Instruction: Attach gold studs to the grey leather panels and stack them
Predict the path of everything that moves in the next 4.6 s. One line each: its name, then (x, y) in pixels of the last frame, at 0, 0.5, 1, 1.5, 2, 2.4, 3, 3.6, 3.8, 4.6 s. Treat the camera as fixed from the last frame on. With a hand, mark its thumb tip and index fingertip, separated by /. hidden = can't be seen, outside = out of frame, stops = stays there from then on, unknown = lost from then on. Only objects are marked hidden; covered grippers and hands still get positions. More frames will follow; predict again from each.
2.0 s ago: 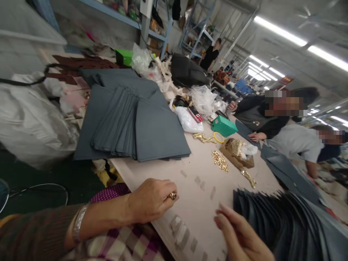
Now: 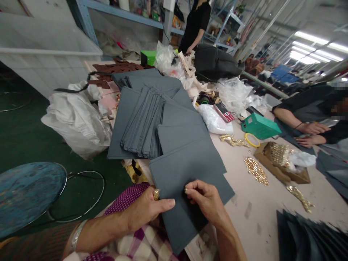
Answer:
grey leather panel: (188, 187) (195, 190) (202, 193) (201, 194) (204, 194) (204, 198) (205, 197) (204, 195) (205, 193) (192, 192)

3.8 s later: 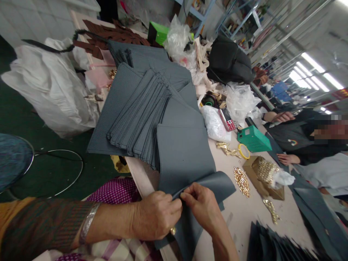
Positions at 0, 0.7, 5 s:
grey leather panel: (191, 199) (204, 223) hidden
right hand: (184, 195)/(184, 201) (183, 195)/(188, 201) outside

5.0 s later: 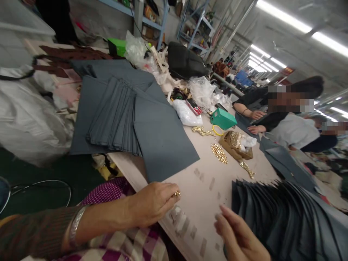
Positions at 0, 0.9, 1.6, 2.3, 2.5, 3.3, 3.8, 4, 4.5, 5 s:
grey leather panel: (166, 147) (166, 147) (165, 150) (164, 182) (163, 181) (172, 183) (182, 183) (185, 185) (188, 179) (180, 186)
handful of gold studs: (177, 194) hidden (129, 173) (134, 177) (134, 175) (148, 171) hidden hidden hidden hidden
left hand: (180, 196)/(176, 206) (154, 191)/(160, 189) (140, 175)/(143, 168) (151, 178)/(154, 183) (152, 177)/(155, 181) (165, 172)/(170, 180) (155, 192)/(172, 176) (154, 192)/(171, 178) (157, 196)/(171, 181) (164, 198)/(171, 183)
right hand: (210, 213)/(212, 203) (162, 180)/(158, 176) (171, 152)/(169, 152) (162, 180)/(162, 184) (159, 176)/(160, 180) (166, 172)/(168, 177) (187, 167)/(183, 166) (213, 158)/(210, 155) (217, 155)/(214, 157) (182, 168)/(182, 170)

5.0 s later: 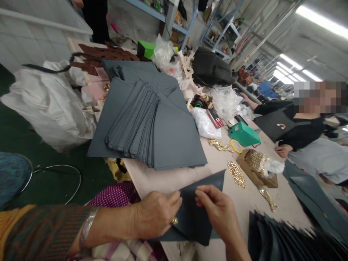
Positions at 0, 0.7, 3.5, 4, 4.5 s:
grey leather panel: (175, 136) (175, 136) (175, 136) (175, 139) (177, 185)
gold stud: hidden hidden (187, 224) (182, 203) (178, 188)
left hand: (174, 221)/(182, 203) (173, 220)/(177, 209) (187, 229)/(187, 235) (159, 202)/(165, 190) unknown
right hand: (200, 191)/(198, 192) (182, 193)/(180, 199) (196, 238)/(190, 226) (185, 151)/(182, 149) (182, 185)/(178, 191)

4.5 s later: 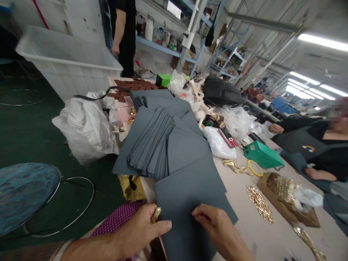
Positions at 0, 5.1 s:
grey leather panel: (191, 210) (218, 230)
right hand: (197, 211)/(193, 217) (279, 224)/(269, 221)

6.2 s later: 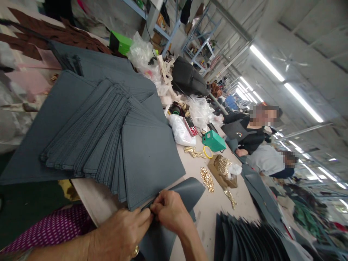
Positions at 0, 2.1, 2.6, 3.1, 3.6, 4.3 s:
grey leather panel: (171, 217) outside hidden hidden hidden hidden
grey leather panel: (150, 161) (150, 161) (150, 161) (150, 161) (152, 158) (156, 230)
handful of gold studs: hidden (164, 248) (145, 242) (126, 235) (108, 230) (121, 233)
gold stud: hidden hidden (150, 230) (145, 216) (150, 214) (155, 211)
left hand: (128, 241)/(151, 228) (175, 255)/outside (150, 235)/(153, 240) (143, 227)/(149, 226) (123, 236)/(127, 226) (143, 251)/(151, 228)

